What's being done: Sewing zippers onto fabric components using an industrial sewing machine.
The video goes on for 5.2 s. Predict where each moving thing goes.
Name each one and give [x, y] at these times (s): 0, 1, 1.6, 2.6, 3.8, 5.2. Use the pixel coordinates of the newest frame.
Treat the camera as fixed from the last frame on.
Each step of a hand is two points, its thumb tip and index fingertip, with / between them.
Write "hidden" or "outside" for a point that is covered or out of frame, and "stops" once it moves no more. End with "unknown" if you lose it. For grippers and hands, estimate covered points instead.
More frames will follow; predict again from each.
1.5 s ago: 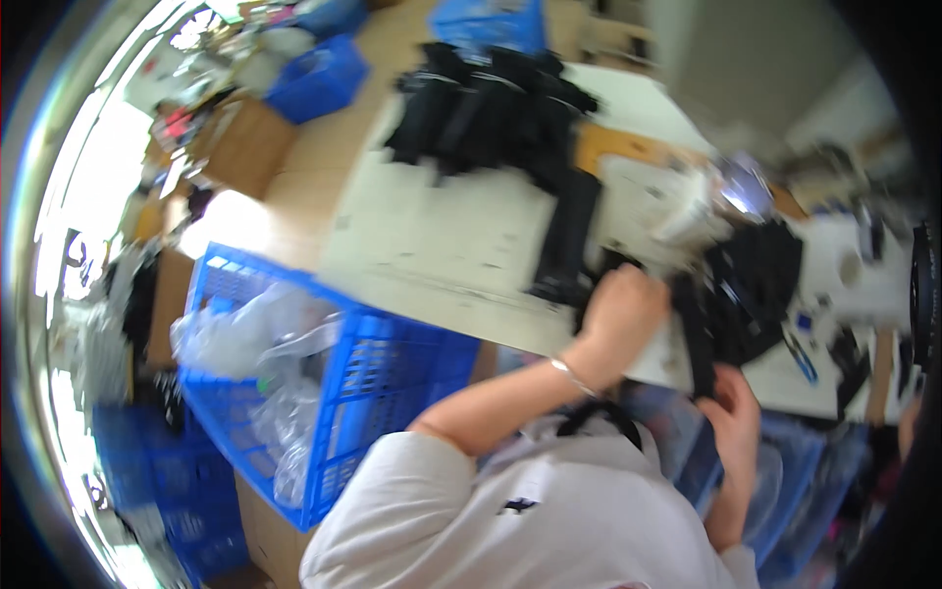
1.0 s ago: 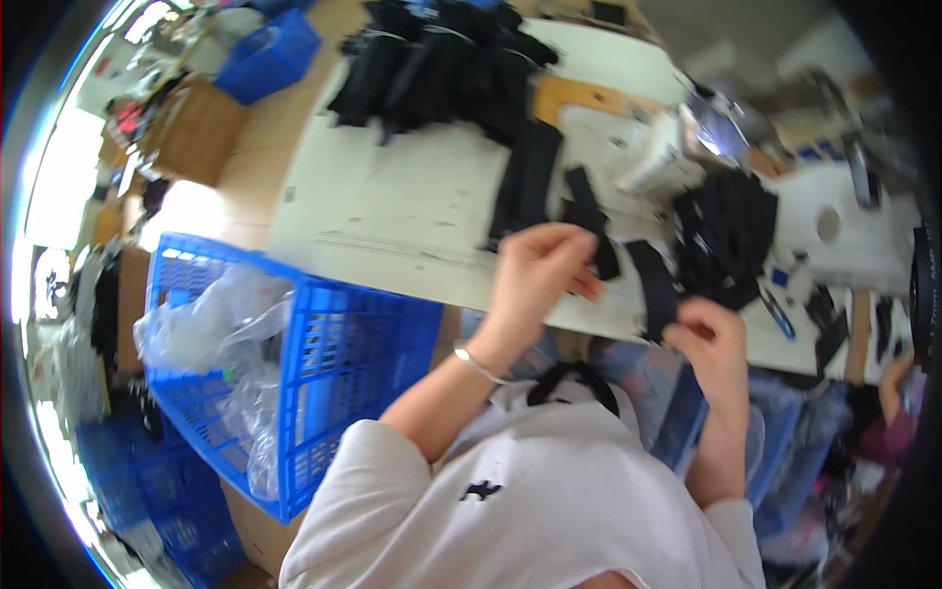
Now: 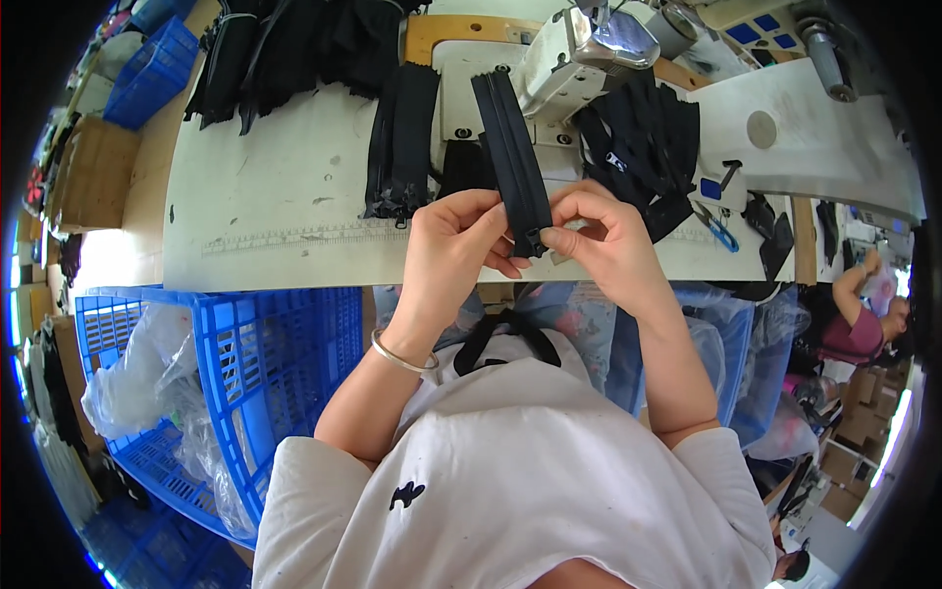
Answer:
black zipper: [512, 162] [522, 144] [532, 105] [560, 83] [538, 36] [401, 138]
left hand: [501, 207]/[518, 212] [547, 202]/[543, 211] [546, 110]/[543, 146] [564, 93]/[553, 124] [535, 0]/[527, 8] [649, 204]/[679, 182]
right hand: [545, 230]/[551, 222] [558, 226]/[550, 232] [566, 212]/[562, 220] [580, 145]/[570, 162] [627, 214]/[614, 224] [769, 196]/[782, 189]

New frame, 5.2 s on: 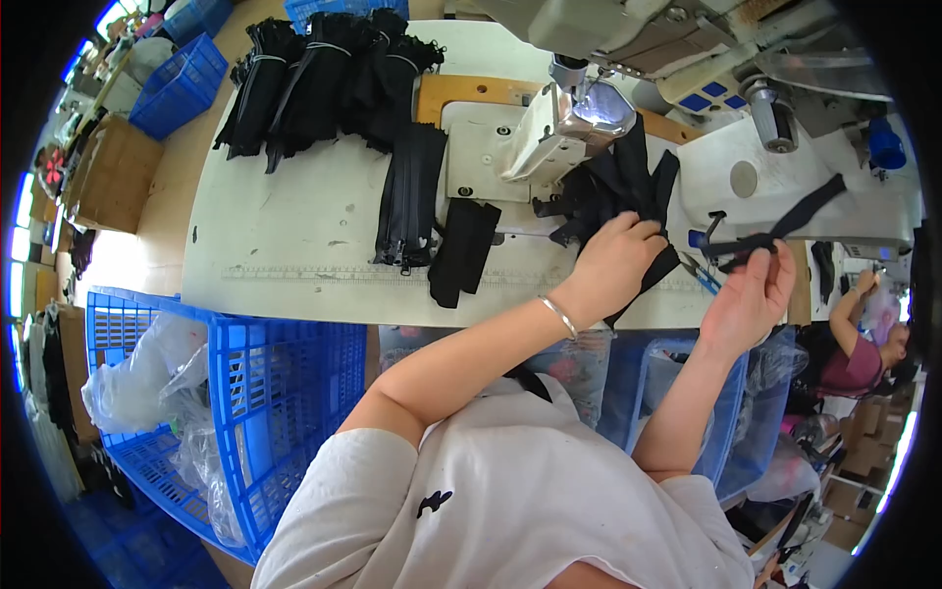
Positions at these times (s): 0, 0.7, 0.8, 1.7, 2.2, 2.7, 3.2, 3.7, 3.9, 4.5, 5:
black zipper: [780, 228] [577, 265] [569, 285] [577, 296] [509, 243] [510, 221] [520, 193] [550, 165] [552, 162] [565, 158] [561, 149]
black fabric strip: hidden hidden hidden [515, 241] [466, 221] hidden hidden hidden hidden hidden hidden
left hand: [639, 259]/[668, 237] [596, 265]/[579, 274] [564, 271]/[551, 272] [503, 259]/[497, 252] [503, 253]/[514, 271] [532, 254]/[515, 280] [532, 217]/[525, 227] [549, 150]/[544, 180] [554, 146]/[547, 175] [568, 122]/[557, 151] [558, 176]/[545, 199]
right hand: [752, 246]/[765, 238] [588, 352]/[587, 346] [581, 363]/[579, 357] [590, 333]/[593, 328] [532, 287]/[533, 288] [541, 281]/[537, 287] [549, 271]/[547, 277] [561, 252]/[563, 259] [560, 249]/[562, 257] [567, 225]/[573, 233] [572, 207]/[568, 222]

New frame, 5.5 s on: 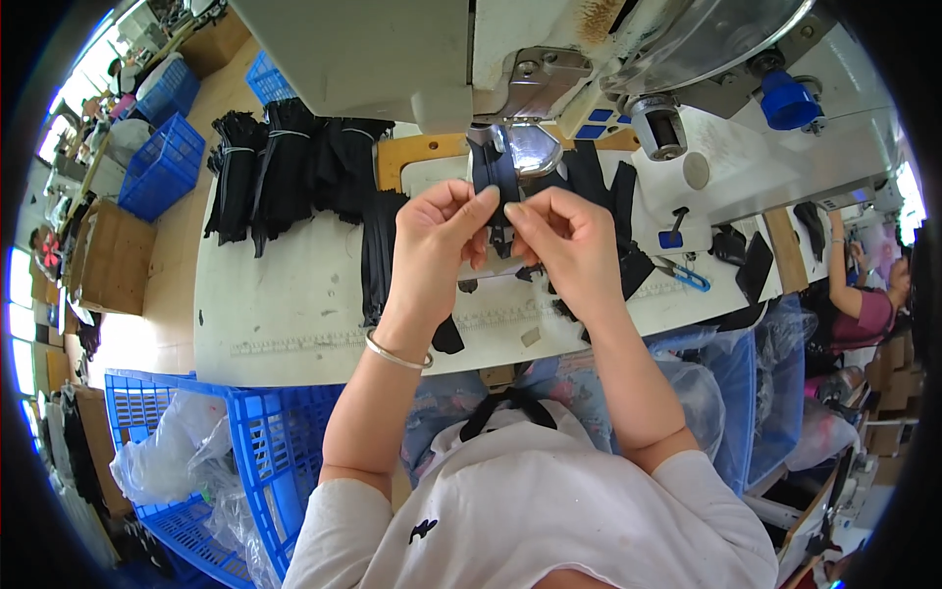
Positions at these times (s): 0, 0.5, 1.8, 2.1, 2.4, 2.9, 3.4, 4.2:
black zipper: [497, 188] [483, 162] [384, 260] stops
black zipper: hidden hidden [518, 340] [533, 310] [544, 298] [554, 318] [540, 318] [474, 273]
stack of black fabric strips: [447, 333] [447, 333] [447, 333] [447, 333] [485, 299] [491, 297] stops
left hand: [489, 190]/[486, 211] [474, 133]/[469, 146] [513, 335]/[503, 340] [493, 343]/[478, 335] [501, 351]/[499, 337] [488, 327]/[469, 312] [481, 320]/[480, 327] [503, 308]/[505, 316]
right hand: [511, 211]/[516, 228] [552, 310]/[548, 322] [535, 364]/[531, 353] [559, 385]/[552, 382] [564, 369]/[555, 357] [570, 384]/[573, 367] [558, 361]/[560, 349] [515, 324]/[521, 323]

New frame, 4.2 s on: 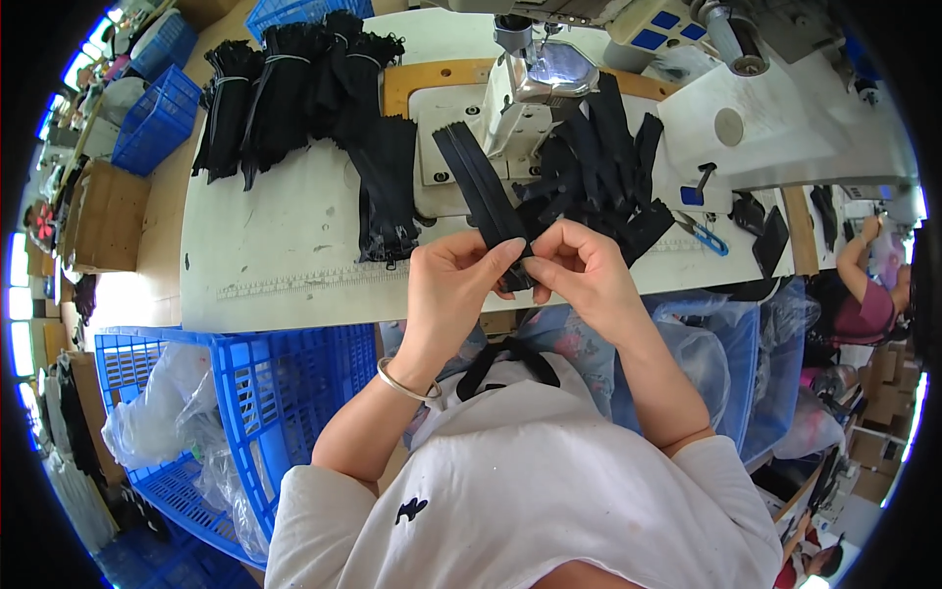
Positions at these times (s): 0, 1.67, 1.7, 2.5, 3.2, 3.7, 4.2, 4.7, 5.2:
black zipper: [486, 203] [512, 130] [512, 129] [515, 132] [498, 81] [431, 66] [388, 188] stops
black zipper: hidden hidden hidden hidden hidden [645, 143] [677, 107] [719, 121] [636, 214]
left hand: [517, 244]/[517, 254] [515, 96]/[521, 127] [514, 95]/[520, 127] [516, 149]/[515, 163] [492, 53]/[491, 60] [420, 53]/[430, 63] [382, 203]/[369, 209] [622, 215]/[623, 175] [622, 183]/[628, 179]
right hand: [529, 263]/[536, 262] [534, 187]/[535, 201] [534, 186]/[535, 200] [539, 179]/[540, 198] [548, 179]/[544, 192] [624, 170]/[632, 158] [671, 132]/[684, 115] [707, 143]/[712, 132] [656, 188]/[649, 175]

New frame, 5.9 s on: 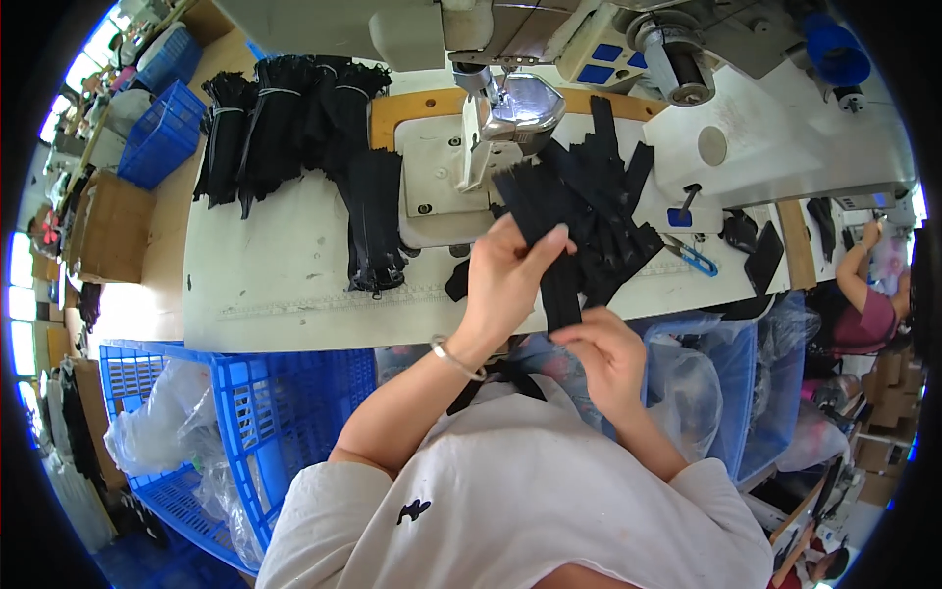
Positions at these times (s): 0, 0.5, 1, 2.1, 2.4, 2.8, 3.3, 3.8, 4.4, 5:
black zipper: [546, 250] [571, 272] [573, 273] [475, 250] [471, 244] [463, 211] [469, 181] [481, 173] [476, 164] [471, 120]
stack of black fabric strips: [462, 278] [494, 256] [482, 254] [459, 267] stops
left hand: [575, 246]/[565, 259] [477, 286]/[464, 261] [469, 283]/[467, 272] [493, 295]/[492, 314] [496, 292]/[490, 314] [481, 240]/[479, 265] [476, 171]/[468, 211] [484, 135]/[485, 165] [478, 175]/[470, 212] [461, 92]/[469, 111]
right hand: [578, 334]/[569, 327] [577, 330]/[575, 319] [586, 329]/[585, 322] [507, 312]/[523, 317] [507, 317]/[512, 328] [504, 296]/[511, 302] [495, 266]/[504, 275] [495, 226]/[502, 241] [496, 216]/[500, 236] [500, 149]/[504, 171]

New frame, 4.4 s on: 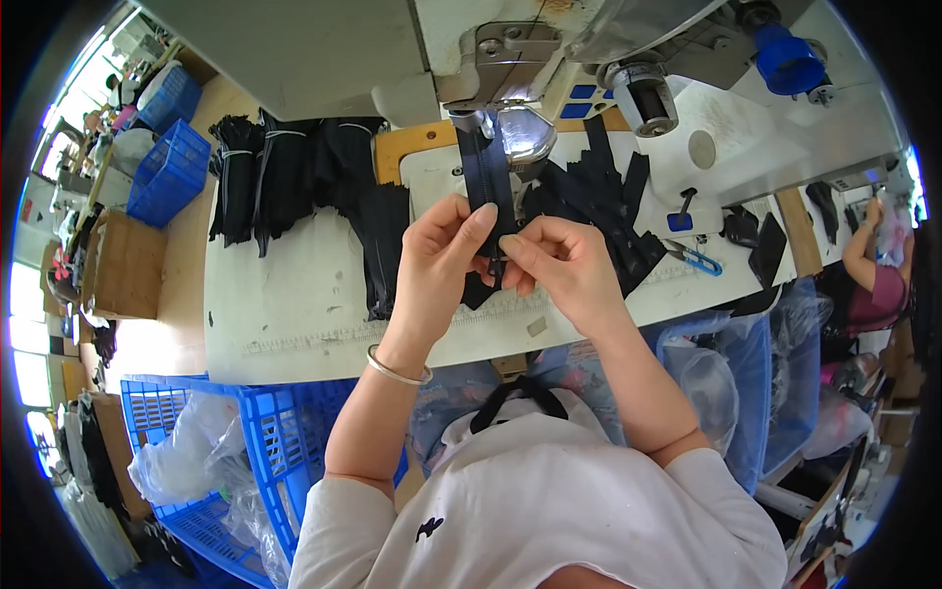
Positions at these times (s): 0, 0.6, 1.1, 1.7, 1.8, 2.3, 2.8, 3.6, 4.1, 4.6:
black zipper: [487, 194] [479, 153] [465, 140] [393, 251] stops
black zipper: hidden hidden hidden [620, 155] [638, 157] [565, 293] [565, 291] [499, 273] [498, 277] [488, 250]
stack of black fabric strips: [477, 292] [477, 292] [477, 292] [477, 292] [477, 292] [477, 292] [510, 272] [473, 282] [473, 282] hidden
left hand: [490, 204]/[485, 238] [468, 127]/[476, 145] [457, 110]/[456, 123] [378, 260]/[377, 278] [384, 257]/[379, 267] [558, 311]/[539, 330] [493, 288]/[484, 281] [502, 312]/[516, 317] [523, 312]/[523, 319] [507, 262]/[505, 282]
right hand: [509, 241]/[513, 259] [507, 179]/[513, 198] [609, 251]/[603, 255] [630, 164]/[631, 153] [646, 161]/[647, 143] [572, 365]/[574, 354] [589, 357]/[594, 324] [539, 330]/[540, 328] [538, 327]/[538, 334] [533, 318]/[531, 329]

